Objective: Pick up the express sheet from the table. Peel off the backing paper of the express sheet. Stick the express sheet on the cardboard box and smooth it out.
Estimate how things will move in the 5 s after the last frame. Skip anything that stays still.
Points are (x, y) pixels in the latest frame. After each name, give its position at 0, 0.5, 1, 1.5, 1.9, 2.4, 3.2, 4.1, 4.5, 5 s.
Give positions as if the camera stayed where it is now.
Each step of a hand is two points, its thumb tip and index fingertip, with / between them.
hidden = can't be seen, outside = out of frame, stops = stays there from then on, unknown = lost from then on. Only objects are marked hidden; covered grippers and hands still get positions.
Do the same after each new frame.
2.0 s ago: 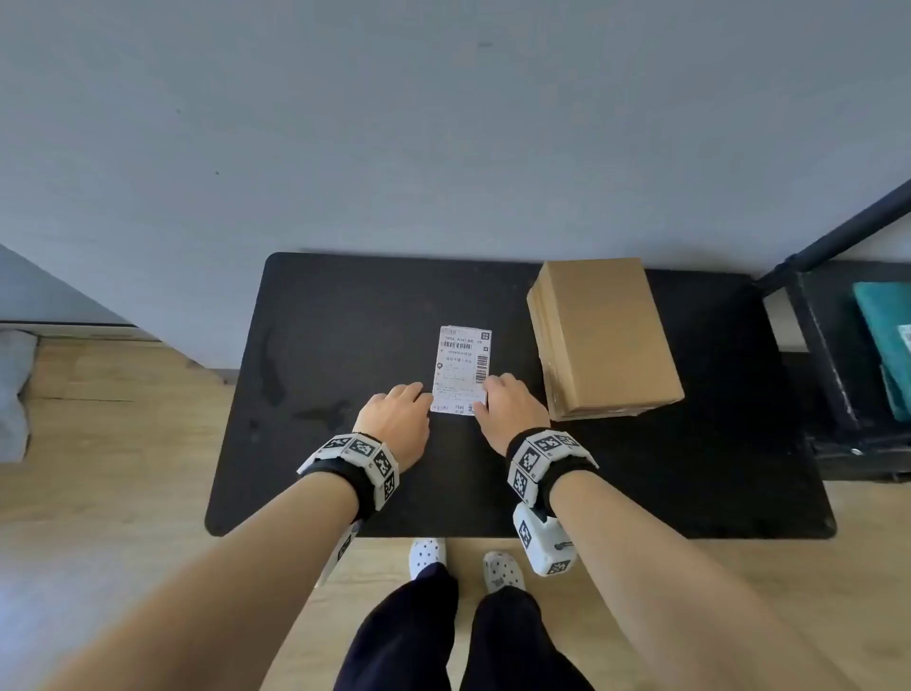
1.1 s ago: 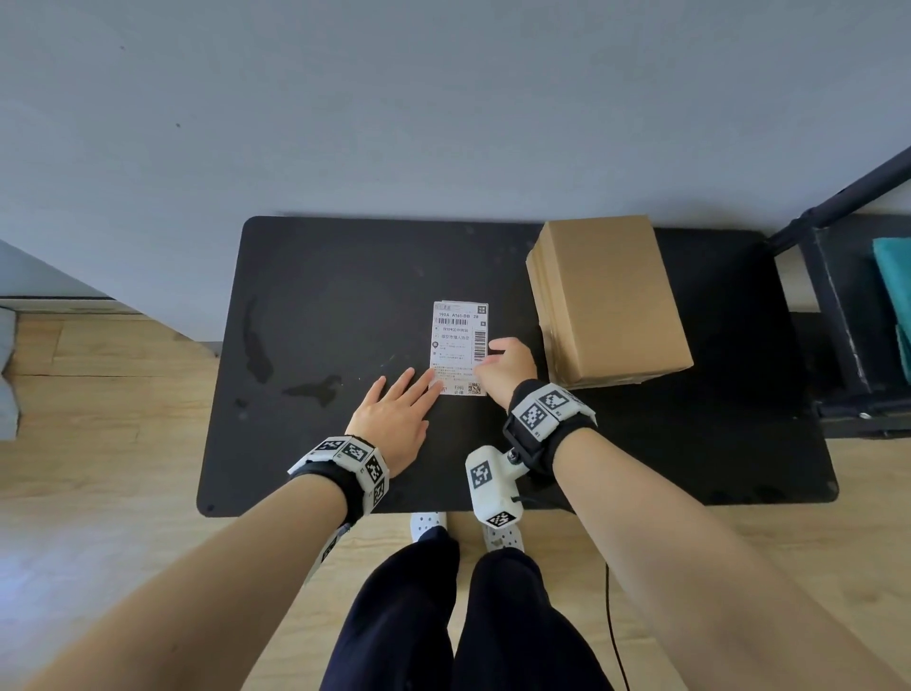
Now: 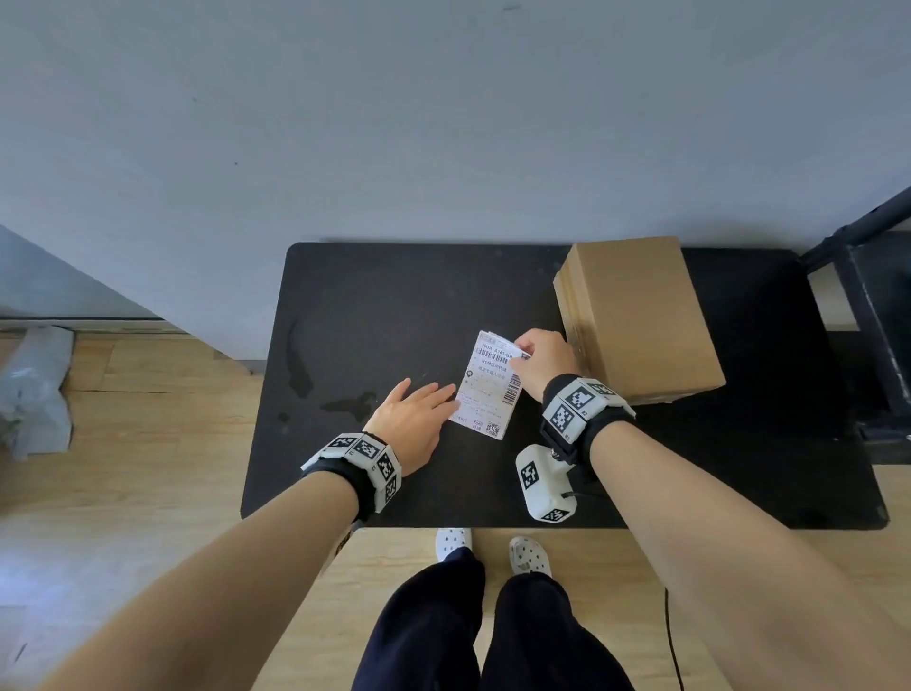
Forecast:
white printed shipping label: (490, 385) (502, 354) (495, 307) (495, 326) (489, 328) (493, 312) (556, 288) (595, 280) (562, 253) (622, 254)
blank white backing paper: hidden hidden hidden hidden hidden (478, 275) (456, 290) (467, 352) (497, 350) (497, 350)
left hand: (439, 421)/(461, 391) (480, 312)/(481, 299) (467, 268)/(471, 288) (468, 268)/(474, 296) (471, 275)/(480, 290) (473, 277)/(481, 286) (401, 291)/(412, 292) (422, 329)/(418, 311) (557, 296)/(533, 274) (589, 238)/(584, 245)
right hand: (514, 356)/(512, 355) (515, 322)/(513, 320) (515, 292)/(513, 265) (472, 289)/(479, 276) (483, 284)/(483, 281) (504, 272)/(497, 274) (618, 272)/(605, 269) (636, 272)/(627, 271) (607, 244)/(593, 244) (664, 230)/(665, 221)

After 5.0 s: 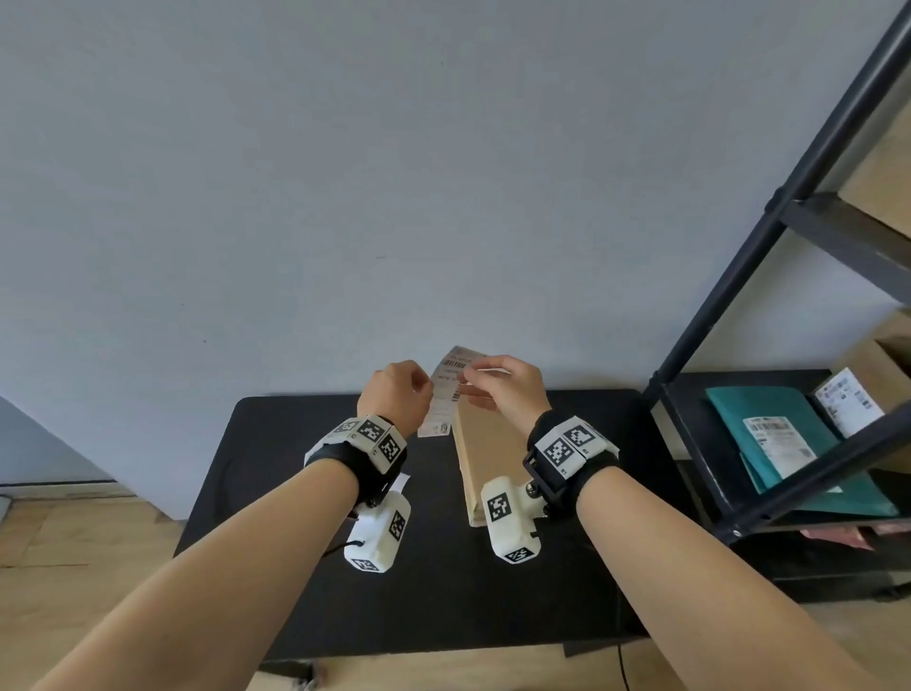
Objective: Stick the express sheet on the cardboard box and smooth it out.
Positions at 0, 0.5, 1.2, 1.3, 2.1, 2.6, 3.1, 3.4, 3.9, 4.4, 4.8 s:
white printed shipping label: (448, 389) (503, 404) (504, 433) (503, 435) (504, 437) (504, 436) (498, 438) (499, 440) (504, 433) stops
left hand: (426, 380)/(428, 384) (484, 410)/(485, 409) (488, 437)/(467, 421) (487, 438)/(469, 422) (487, 440)/(477, 425) (493, 457)/(470, 421) (507, 489)/(467, 417) (506, 493)/(466, 418) (507, 493)/(463, 418) (507, 494)/(464, 424) (508, 494)/(464, 426)
right hand: (466, 372)/(470, 367) (522, 400)/(524, 395) (520, 425)/(531, 414) (519, 427)/(530, 416) (522, 427)/(530, 419) (516, 437)/(514, 407) (498, 433)/(498, 401) (480, 427)/(475, 398) (496, 474)/(483, 437) (518, 502)/(496, 465) (547, 497)/(535, 457)

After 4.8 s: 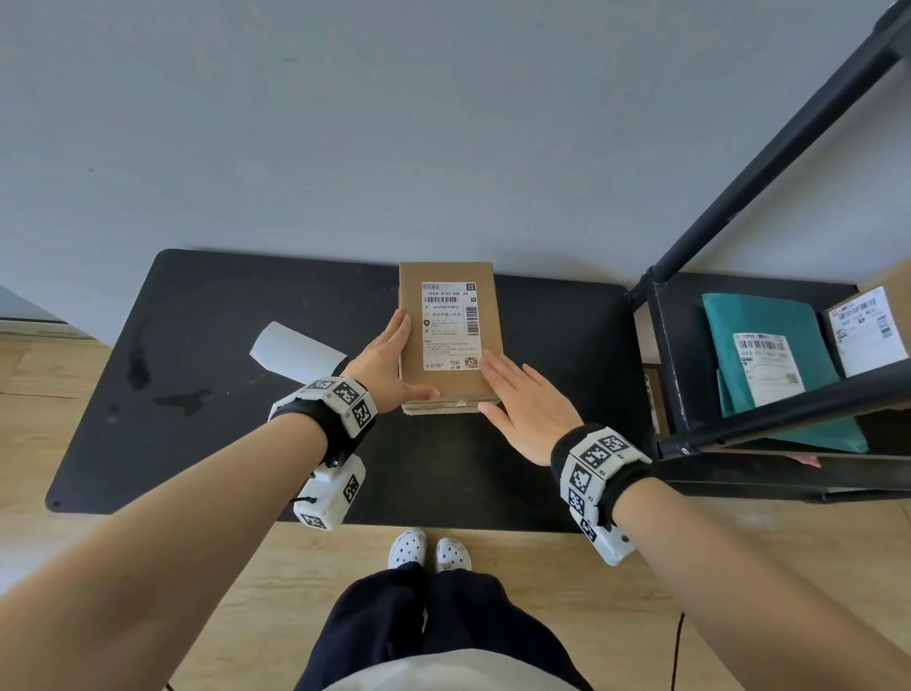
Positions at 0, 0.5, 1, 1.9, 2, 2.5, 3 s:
right hand: (482, 400)/(479, 354) (469, 346)/(472, 311) (432, 309)/(427, 280) (435, 367)/(421, 331) (436, 383)/(418, 346) (502, 399)/(472, 356) (475, 356)/(506, 309)

